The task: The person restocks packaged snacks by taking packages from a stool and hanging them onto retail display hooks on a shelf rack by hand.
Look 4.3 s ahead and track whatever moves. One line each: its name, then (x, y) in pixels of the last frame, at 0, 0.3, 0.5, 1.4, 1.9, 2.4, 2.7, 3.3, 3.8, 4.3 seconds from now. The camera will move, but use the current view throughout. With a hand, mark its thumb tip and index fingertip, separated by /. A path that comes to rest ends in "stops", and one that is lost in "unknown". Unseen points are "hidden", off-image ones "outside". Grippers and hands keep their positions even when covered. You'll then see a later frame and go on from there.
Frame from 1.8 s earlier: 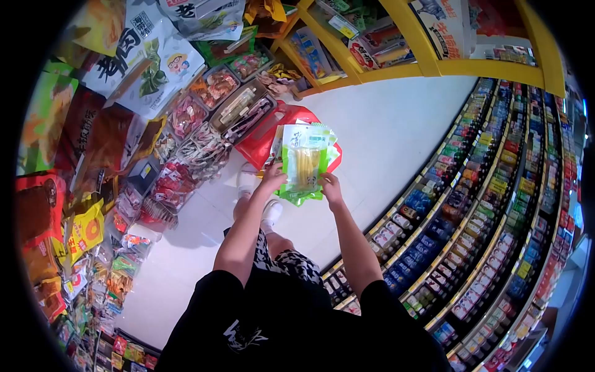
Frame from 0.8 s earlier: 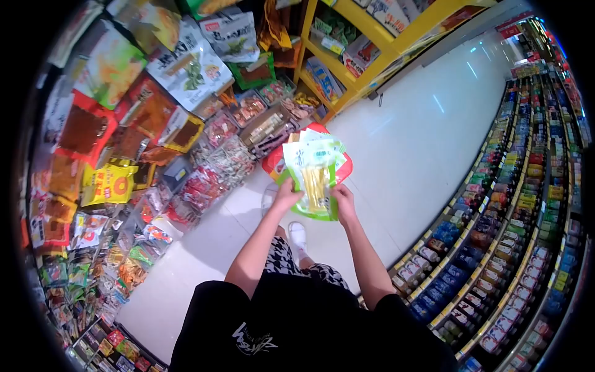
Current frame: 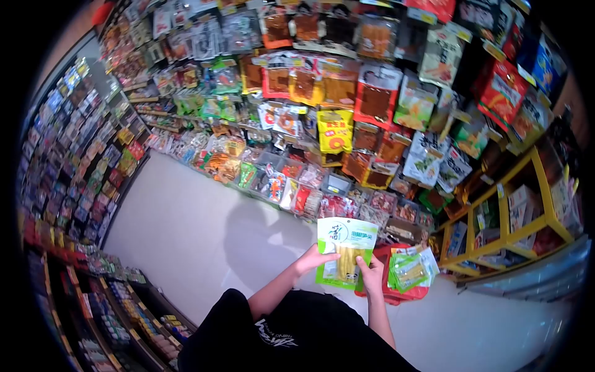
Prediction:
green and white bamboo shoot snack pack: (345, 252) (262, 242) (232, 244) (164, 222) (165, 177) (185, 147) (198, 138) (221, 118) stops
left hand: (339, 255)/(341, 245) (246, 247)/(248, 237) (212, 246)/(216, 236) (150, 221)/(151, 218) (154, 172)/(155, 171) (174, 141)/(177, 140) (186, 130)/(188, 131) (207, 108)/(210, 110) (211, 107)/(214, 110) (212, 103)/(216, 107)
right hand: (359, 259)/(357, 256) (266, 245)/(266, 243) (229, 242)/(229, 241) (154, 209)/(157, 212) (160, 165)/(163, 167) (180, 136)/(183, 137) (192, 128)/(194, 129) (215, 112)/(217, 113) (218, 110)/(219, 110) (218, 105)/(218, 106)

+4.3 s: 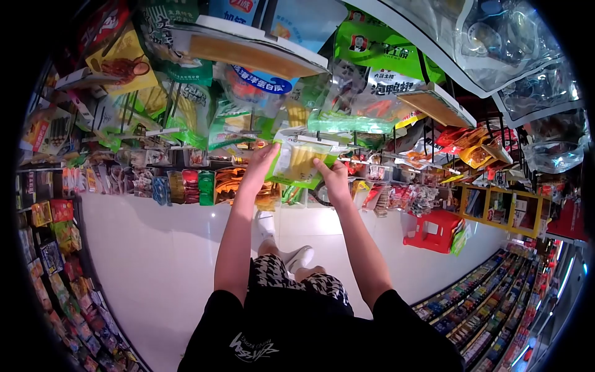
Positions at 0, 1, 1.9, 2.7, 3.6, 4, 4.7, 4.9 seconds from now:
green and white bamboo shoot snack pack: (301, 161) (298, 163) (298, 139) stops
left hand: (277, 145)/(282, 145) (276, 144)/(278, 146) (280, 161)/(269, 147) (395, 282)/(395, 283) (451, 262)/(449, 265) (460, 248)/(458, 250) (470, 247)/(465, 242) (467, 249)/(464, 247)
right hand: (317, 160)/(315, 159) (315, 159)/(314, 158) (329, 203)/(325, 198) (391, 302)/(388, 300) (434, 293)/(433, 291) (455, 269)/(453, 268) (468, 250)/(466, 250) (471, 255)/(470, 255)

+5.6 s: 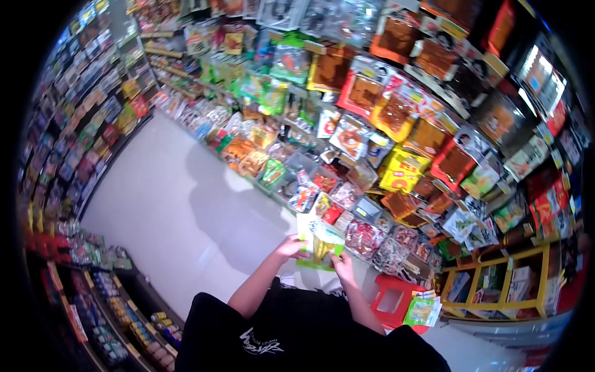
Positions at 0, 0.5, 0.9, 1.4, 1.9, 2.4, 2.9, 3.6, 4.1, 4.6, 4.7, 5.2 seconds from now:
green and white bamboo shoot snack pack: (319, 243) (251, 227) (239, 167) (252, 142) (263, 112) (266, 105) (266, 105) (273, 103) stops
left hand: (309, 242)/(309, 240) (236, 222)/(238, 224) (226, 154)/(229, 162) (242, 124)/(243, 133) (257, 93)/(259, 101) (260, 85)/(261, 93) (262, 83)/(262, 92) (272, 82)/(272, 84) (256, 119)/(258, 119) (289, 189)/(288, 194) (296, 204)/(294, 208) (350, 245)/(346, 249)
right hand: (331, 254)/(330, 254) (261, 221)/(262, 219) (248, 155)/(249, 158) (260, 132)/(260, 136) (266, 104)/(266, 108) (270, 98)/(270, 101) (271, 96)/(271, 99) (279, 91)/(280, 94) (265, 140)/(266, 142) (280, 252)/(279, 253) (271, 262)/(271, 262) (290, 296)/(288, 295)

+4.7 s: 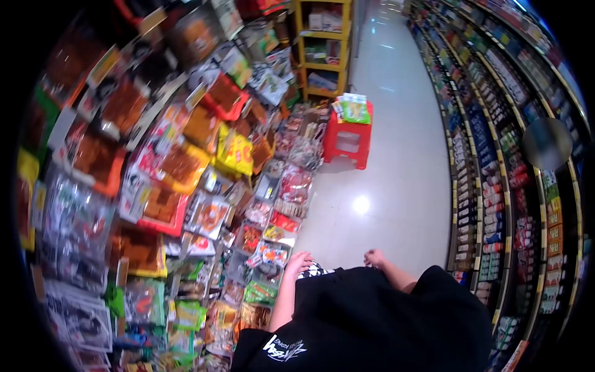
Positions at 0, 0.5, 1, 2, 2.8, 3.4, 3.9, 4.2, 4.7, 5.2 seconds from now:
green and white bamboo shoot snack pack: (354, 110) (354, 110) (354, 110) (355, 111) (329, 135) (337, 264) (306, 327) (272, 340) (219, 323) (199, 317)
left hand: (306, 253)/(310, 254) (324, 189)/(327, 193) (346, 146)/(348, 149) (349, 102)/(345, 105) (338, 126)/(332, 127) (349, 264)/(346, 265) (308, 338)/(311, 334) (271, 355)/(274, 353) (208, 341)/(211, 338) (184, 336)/(188, 332)
right hand: (365, 255)/(364, 256) (386, 226)/(386, 229) (378, 163)/(376, 167) (367, 101)/(367, 104) (342, 112)/(339, 114) (335, 250)/(333, 251) (294, 326)/(296, 323) (262, 338)/(264, 336) (210, 323)/(214, 322) (191, 319)/(193, 317)

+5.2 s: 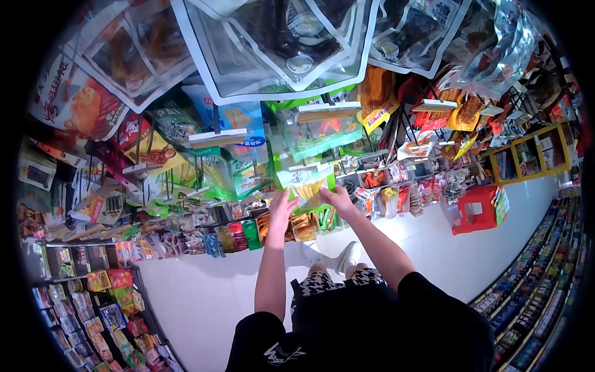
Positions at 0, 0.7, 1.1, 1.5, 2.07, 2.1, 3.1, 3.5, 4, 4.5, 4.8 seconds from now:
green and white bamboo shoot snack pack: (308, 187) (306, 186) (307, 189) (310, 190) (312, 193) (312, 193) (313, 190) (313, 189) (307, 179) (303, 175) (303, 175)
left hand: (287, 190)/(289, 189) (281, 179)/(285, 182) (280, 179)/(283, 181) (281, 179)/(285, 182) (281, 170)/(284, 178) (280, 169)/(283, 176) (281, 166)/(281, 172) (280, 163)/(282, 167) (278, 148)/(277, 151) (292, 188)/(283, 182) (360, 243)/(360, 244)
right hand: (322, 188)/(321, 186) (318, 182)/(318, 184) (317, 182)/(317, 184) (318, 183)/(319, 185) (319, 184)/(320, 186) (319, 185)/(320, 186) (320, 186)/(320, 187) (319, 183)/(320, 185) (314, 167)/(315, 163) (328, 194)/(337, 186) (375, 263)/(377, 258)

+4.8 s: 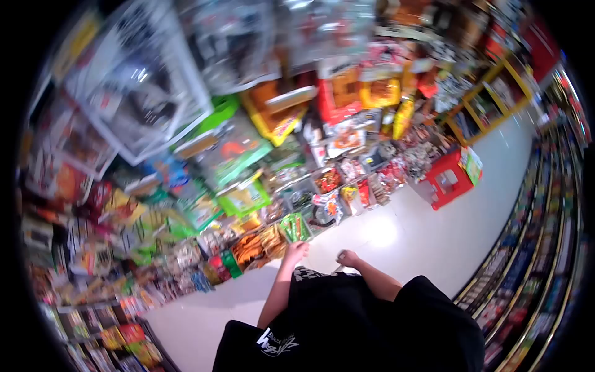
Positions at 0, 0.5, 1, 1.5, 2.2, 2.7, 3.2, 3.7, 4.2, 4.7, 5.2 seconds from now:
green and white bamboo shoot snack pack: (471, 165) (471, 165) (471, 165) (471, 165) (472, 168) (470, 169) (474, 175) (473, 169) (473, 161) (478, 162) (460, 178)
left hand: (306, 244)/(308, 246) (404, 243)/(401, 252) (442, 208)/(440, 214) (461, 177)/(462, 180) (479, 160)/(475, 159) (480, 162)/(476, 161) (477, 171)/(475, 170) (475, 164)/(474, 163) (477, 155)/(474, 153) (483, 152)/(480, 152) (475, 172)/(471, 174)
right hand: (337, 260)/(339, 255) (420, 282)/(417, 283) (431, 269)/(429, 270) (473, 220)/(471, 220) (489, 173)/(487, 174) (485, 168)/(484, 169) (487, 169)/(486, 171) (485, 162)/(483, 163) (486, 155)/(483, 157) (491, 157)/(489, 157) (482, 165)/(478, 165)

